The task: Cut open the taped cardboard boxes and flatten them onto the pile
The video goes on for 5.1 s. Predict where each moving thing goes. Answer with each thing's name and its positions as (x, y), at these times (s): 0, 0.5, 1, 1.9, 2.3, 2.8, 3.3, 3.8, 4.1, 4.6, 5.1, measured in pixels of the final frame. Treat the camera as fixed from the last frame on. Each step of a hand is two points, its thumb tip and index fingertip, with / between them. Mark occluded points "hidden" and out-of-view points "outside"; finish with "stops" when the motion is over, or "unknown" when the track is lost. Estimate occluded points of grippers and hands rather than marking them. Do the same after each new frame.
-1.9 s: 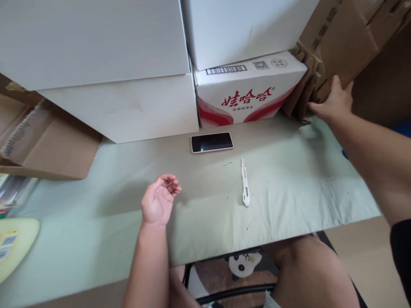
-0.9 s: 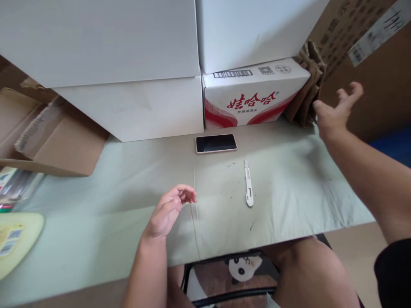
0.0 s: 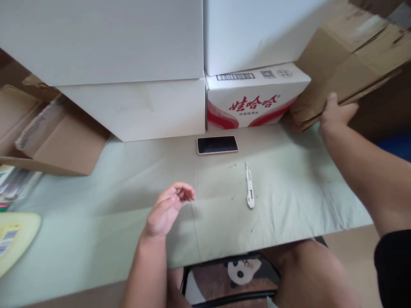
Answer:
small brown cardboard box: (57, 137) (57, 137) (57, 137) (57, 137) (57, 137) (121, 180) (217, 181) (216, 190) (199, 177) (204, 160) (199, 196)
bundle of flattened cardboard: (316, 82) (322, 79) (320, 83) (318, 106) stops
left hand: (174, 197)/(188, 191) (173, 195)/(186, 188) (171, 194)/(185, 189) (56, 241)/(95, 215) outside/(10, 262) (24, 256)/(29, 247) (164, 197)/(169, 186) (177, 188)/(181, 179) (149, 187)/(155, 177) (173, 188)/(194, 197) (167, 193)/(156, 171)

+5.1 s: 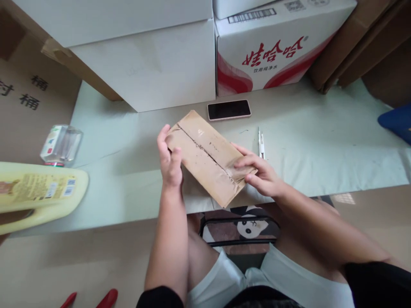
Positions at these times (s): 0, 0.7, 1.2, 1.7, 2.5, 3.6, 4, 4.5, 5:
white utility knife: (261, 145) (262, 149) (282, 165) (272, 206) (278, 214) (266, 210) (267, 207) (266, 204) (354, 183)
left hand: (179, 146)/(167, 130) (185, 152)/(175, 141) stops
right hand: (245, 176)/(235, 167) (257, 157)/(258, 142) (288, 182)/(275, 164) (261, 208)/(265, 214) (261, 204)/(254, 206) (258, 198)/(250, 204) (255, 195)/(250, 205) (254, 194)/(250, 202) (346, 183)/(324, 169)

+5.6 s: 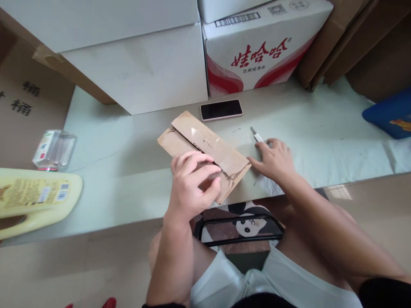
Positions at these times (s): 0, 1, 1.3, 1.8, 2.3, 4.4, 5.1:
small brown cardboard box: (205, 154) (205, 155) (203, 156) (182, 154) (210, 139) (194, 154) (193, 141)
left hand: (214, 174)/(218, 174) (219, 178)/(224, 171) (203, 176)/(210, 178) (125, 171)/(139, 183) (178, 156)/(180, 160) (147, 154)/(160, 151) (118, 162)/(135, 154)
right hand: (248, 155)/(256, 146) (249, 165)/(230, 157) (242, 157)/(229, 158) (226, 164)/(218, 161) (238, 166)/(236, 138) (267, 139)/(267, 128) (259, 160)/(261, 166)

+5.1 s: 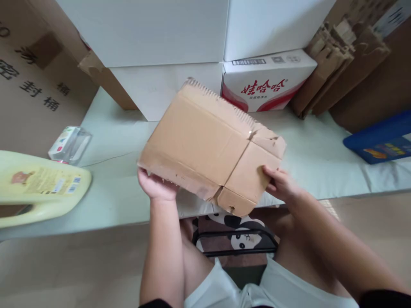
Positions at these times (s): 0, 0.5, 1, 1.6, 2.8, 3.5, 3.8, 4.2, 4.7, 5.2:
small brown cardboard box: (212, 147) hidden hidden (348, 69) hidden hidden hidden hidden hidden hidden
brown cardboard box with shiny tape: (109, 84) (109, 84) (109, 84) (109, 84) (98, 89) (192, 162) (207, 163) (218, 166) (203, 161) (224, 143)
left hand: (143, 159)/(158, 154) (157, 154)/(172, 150) (159, 149)/(172, 149) (151, 153)/(165, 153) (106, 169)/(115, 170) (115, 162)/(126, 153) (143, 149)/(157, 140) (185, 151)/(177, 143) (164, 152)/(167, 146) (194, 152)/(204, 163)

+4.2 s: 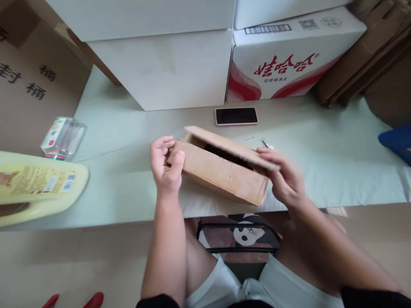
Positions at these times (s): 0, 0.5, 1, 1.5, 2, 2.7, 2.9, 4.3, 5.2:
white utility knife: (268, 146) (268, 146) (268, 146) (268, 146) (279, 158) (304, 186) (341, 217) (292, 225) (284, 166)
brown cardboard box with shiny tape: (222, 168) (205, 160) (233, 139) (219, 161) (220, 162) (220, 160) (220, 160) (221, 160) (210, 151)
left hand: (181, 152)/(173, 141) (159, 150)/(163, 143) (194, 150)/(206, 162) (184, 151)/(178, 132) (199, 154)/(185, 135) unknown
right hand: (267, 170)/(264, 156) (264, 165)/(249, 154) (257, 186)/(252, 154) (252, 178)/(241, 169) (274, 157)/(258, 150) (308, 187)/(295, 179) (311, 218)/(309, 195) (273, 213)/(264, 212) (285, 174)/(280, 159)

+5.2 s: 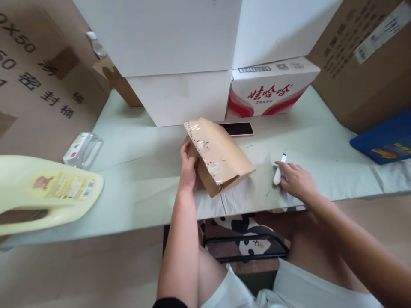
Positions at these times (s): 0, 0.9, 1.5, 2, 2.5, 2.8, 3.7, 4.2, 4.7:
white utility knife: (280, 169) hidden hidden hidden hidden hidden hidden (273, 164) (273, 164)
brown cardboard box with shiny tape: (218, 156) (244, 154) (244, 156) (244, 178) (237, 176) (247, 177) (256, 159) (374, 96) (318, 72)
left hand: (196, 155)/(189, 144) (216, 166)/(216, 156) (216, 162)/(221, 168) (214, 163)/(209, 156) (211, 153)/(216, 156) (213, 147)/(220, 155) (198, 150)/(200, 150) (196, 143)/(198, 154) (197, 148)/(201, 150)
right hand: (282, 176)/(275, 163) (257, 175)/(262, 181) (279, 164)/(276, 171) (295, 165)/(288, 171) (284, 164)/(273, 165) (274, 155)/(269, 146) (298, 174)/(294, 187) (361, 128)/(356, 141) (309, 101)/(313, 91)

